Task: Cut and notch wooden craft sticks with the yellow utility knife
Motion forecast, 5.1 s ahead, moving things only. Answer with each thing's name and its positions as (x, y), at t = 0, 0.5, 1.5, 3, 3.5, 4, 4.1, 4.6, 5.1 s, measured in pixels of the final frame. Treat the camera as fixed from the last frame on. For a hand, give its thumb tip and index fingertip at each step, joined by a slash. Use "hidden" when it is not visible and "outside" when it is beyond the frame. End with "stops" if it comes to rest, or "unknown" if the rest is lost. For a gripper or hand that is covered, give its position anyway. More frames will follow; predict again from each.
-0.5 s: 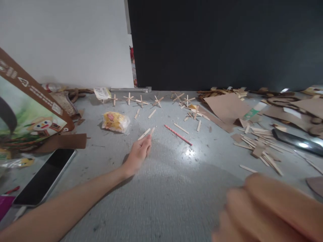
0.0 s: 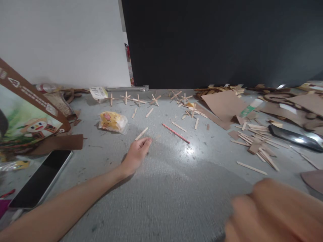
yellow and black utility knife: hidden hidden (165, 142) (166, 141) (176, 164) (175, 164) (174, 166) (172, 166) (173, 163)
wooden craft stick: hidden hidden (153, 144) (148, 131) (152, 132) stops
left hand: (152, 139)/(146, 150) (149, 139)/(145, 149) (157, 151)/(157, 151) (150, 136)/(152, 141) (150, 140)/(153, 147) (150, 144)/(153, 149) (150, 145)/(152, 149) (149, 145)/(150, 150) (151, 139)/(150, 149)

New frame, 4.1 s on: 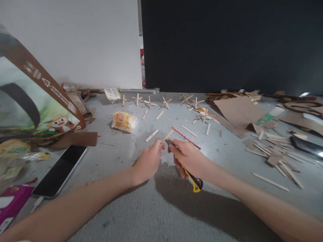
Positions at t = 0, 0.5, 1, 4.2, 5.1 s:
yellow and black utility knife: (186, 169) (184, 170) (186, 167) (184, 157) (184, 154)
wooden craft stick: (168, 136) (167, 136) (166, 135) (176, 139) (175, 140)
left hand: (161, 146)/(164, 151) (161, 146)/(162, 152) (163, 141)/(162, 151) (71, 162)/(52, 158) unknown
right hand: (168, 148)/(171, 154) (166, 146)/(167, 153) (165, 143)/(167, 149) (168, 143)/(175, 146) (169, 143)/(174, 145)

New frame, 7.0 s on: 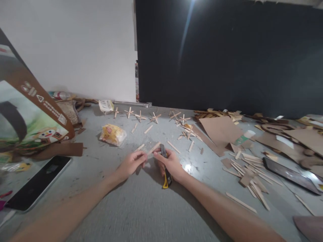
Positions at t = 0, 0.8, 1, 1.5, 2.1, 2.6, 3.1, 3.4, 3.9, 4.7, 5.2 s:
yellow and black utility knife: (165, 167) (162, 161) (161, 161) (161, 162) (160, 161) (159, 161) (159, 161) (158, 161) (155, 158) (158, 161) (155, 161)
wooden craft stick: (153, 149) (150, 159) stops
left hand: (149, 154)/(144, 163) (149, 162)/(148, 160) (151, 167)/(154, 149) (151, 169)/(146, 141) (151, 169)/(146, 141) (150, 168)/(148, 142) (151, 168)/(148, 143) (150, 168)/(151, 144) stops
right hand: (154, 152)/(154, 154) (156, 160)/(160, 168) (157, 163)/(160, 167) (160, 163)/(162, 166) (159, 163)/(161, 163) (158, 163)/(161, 163) (158, 164)/(161, 163) (158, 165)/(159, 163) (164, 163)/(161, 167) (160, 165)/(159, 167) (162, 165)/(161, 169)

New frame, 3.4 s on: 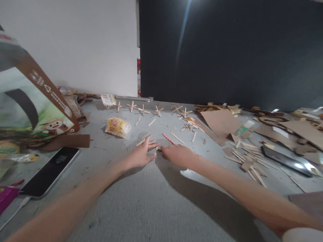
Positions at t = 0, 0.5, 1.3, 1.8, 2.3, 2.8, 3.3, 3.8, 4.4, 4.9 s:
yellow and black utility knife: (163, 151) (160, 147) (162, 151) (160, 150) (160, 153) (169, 167) (169, 170) (170, 170) (168, 167) (169, 156)
wooden craft stick: (155, 151) (154, 150) (156, 150) (155, 150) (156, 150) (162, 162) (162, 164) (162, 165) (161, 160) (161, 151)
left hand: (155, 157)/(155, 134) (157, 157)/(155, 134) (156, 155)/(154, 133) (157, 157)/(156, 134) (157, 158)/(156, 134) (161, 173)/(164, 146) (163, 176)/(166, 158) (164, 181)/(167, 158) (162, 175)/(165, 153) (163, 162)/(164, 145)
right hand: (163, 154)/(163, 152) (168, 151)/(166, 156) (165, 154)/(163, 156) (166, 154)/(165, 157) (161, 154)/(165, 158) (167, 169)/(170, 169) (168, 170)/(170, 170) (168, 170)/(169, 168) (168, 168)/(169, 166) (171, 159)/(169, 156)

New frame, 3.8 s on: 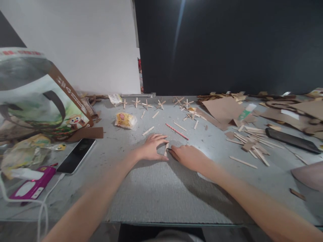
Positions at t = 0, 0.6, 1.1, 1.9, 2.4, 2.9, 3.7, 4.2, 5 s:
yellow and black utility knife: (174, 153) (172, 150) (172, 141) (175, 137) (174, 138) (172, 139) stops
wooden craft stick: (166, 149) (165, 145) (164, 136) stops
left hand: (168, 162)/(170, 143) (166, 157)/(168, 139) (167, 145)/(166, 131) (170, 142)/(164, 130) (169, 143)/(165, 130) (171, 144)/(166, 132) (171, 143)/(166, 132) (172, 143)/(166, 131) (169, 144)/(166, 132)
right hand: (171, 153)/(173, 152) (171, 150)/(173, 150) (174, 143)/(172, 142) (174, 138)/(169, 138) stops

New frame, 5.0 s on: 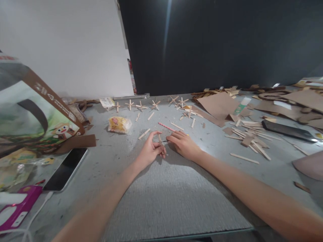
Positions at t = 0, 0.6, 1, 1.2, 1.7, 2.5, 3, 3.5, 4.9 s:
yellow and black utility knife: (169, 141) (168, 142) (170, 142) (170, 142) (176, 139) (178, 152) (176, 153) stops
wooden craft stick: (160, 139) (160, 140) (160, 141) (158, 143) (158, 146) stops
left hand: (167, 147)/(163, 135) (167, 148)/(164, 136) (164, 150)/(165, 135) (162, 150)/(160, 137) (161, 153)/(161, 143) (159, 157)/(162, 143) stops
right hand: (170, 142)/(165, 143) (170, 143)/(164, 145) (170, 144)/(167, 145) (170, 143)/(168, 144) (180, 145)/(172, 139) (179, 154)/(169, 147) (178, 155)/(168, 148) stops

